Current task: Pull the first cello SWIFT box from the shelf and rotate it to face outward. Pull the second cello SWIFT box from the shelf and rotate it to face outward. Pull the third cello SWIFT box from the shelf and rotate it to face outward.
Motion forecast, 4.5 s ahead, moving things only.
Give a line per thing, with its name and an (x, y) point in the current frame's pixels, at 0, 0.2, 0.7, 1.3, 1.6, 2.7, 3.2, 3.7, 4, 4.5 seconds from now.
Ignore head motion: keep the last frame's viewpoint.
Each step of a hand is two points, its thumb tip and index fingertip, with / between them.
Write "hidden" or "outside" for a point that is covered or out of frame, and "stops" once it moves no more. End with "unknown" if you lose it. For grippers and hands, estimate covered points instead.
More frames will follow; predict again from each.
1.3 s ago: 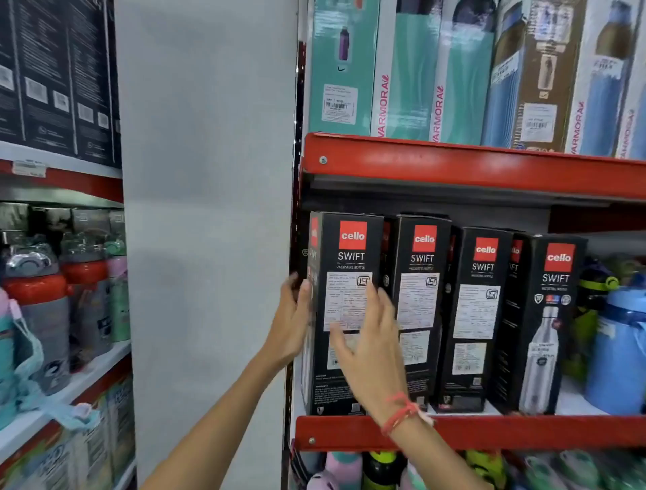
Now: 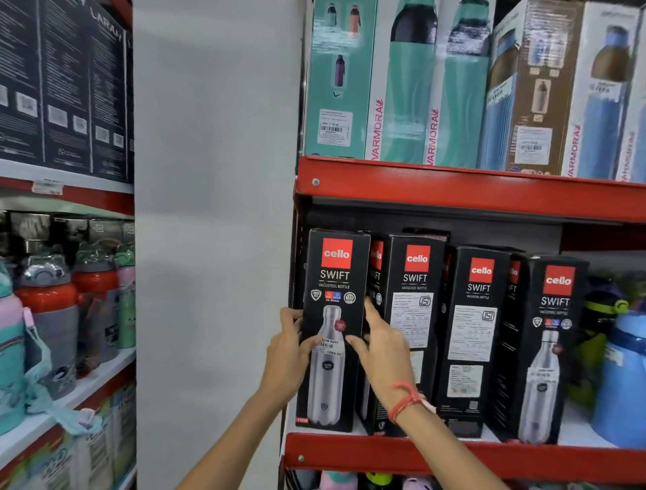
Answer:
black cello SWIFT bottle box: (406, 331) (409, 332) (428, 329) (426, 330) (410, 326) (409, 332) stops
black cello SWIFT bottle box: (471, 340) (471, 340) (471, 340) (471, 340) (471, 340) (471, 340) (474, 340) (511, 330) (495, 339) (470, 339)
left hand: (317, 333)/(306, 316) (319, 334)/(303, 309) (374, 324)/(358, 300) (418, 342)/(386, 273) (403, 328)/(376, 270) (385, 339)/(370, 297) (384, 342)/(374, 303) (490, 354)/(441, 288) (510, 372)/(467, 291) (467, 355)/(441, 304)
right hand: (349, 336)/(365, 291) (380, 315)/(416, 285) (398, 342)/(469, 277) (434, 344)/(456, 258) (418, 329)/(445, 256) (420, 333)/(444, 294) (443, 337)/(502, 300) (511, 343)/(570, 272) (524, 355)/(541, 277) (482, 338)/(501, 287)

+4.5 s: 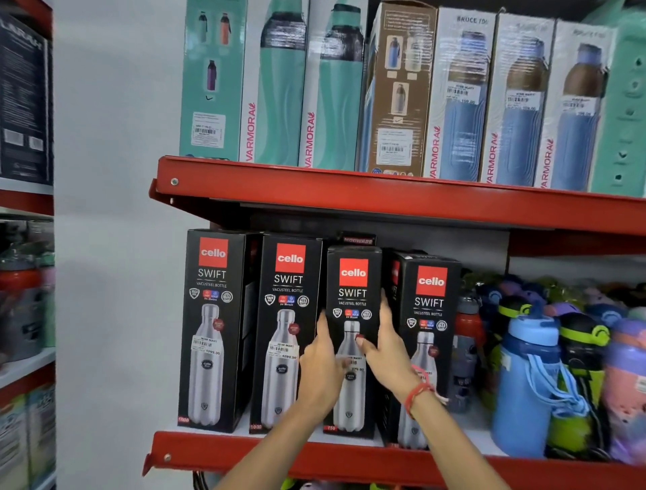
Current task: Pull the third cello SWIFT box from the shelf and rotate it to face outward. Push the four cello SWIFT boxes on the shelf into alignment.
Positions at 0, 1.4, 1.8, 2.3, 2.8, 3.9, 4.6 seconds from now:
left hand: (345, 356)/(324, 304) (167, 341)/(191, 323) (153, 356)/(183, 339) (257, 370)/(248, 341) (230, 374)/(249, 358) (327, 381)/(327, 373) (411, 410)/(398, 386)
right hand: (359, 339)/(383, 289) (191, 351)/(234, 317) (195, 364)/(231, 325) (289, 362)/(316, 344) (288, 379)/(313, 348) (379, 381)/(381, 368) (444, 391)/(449, 376)

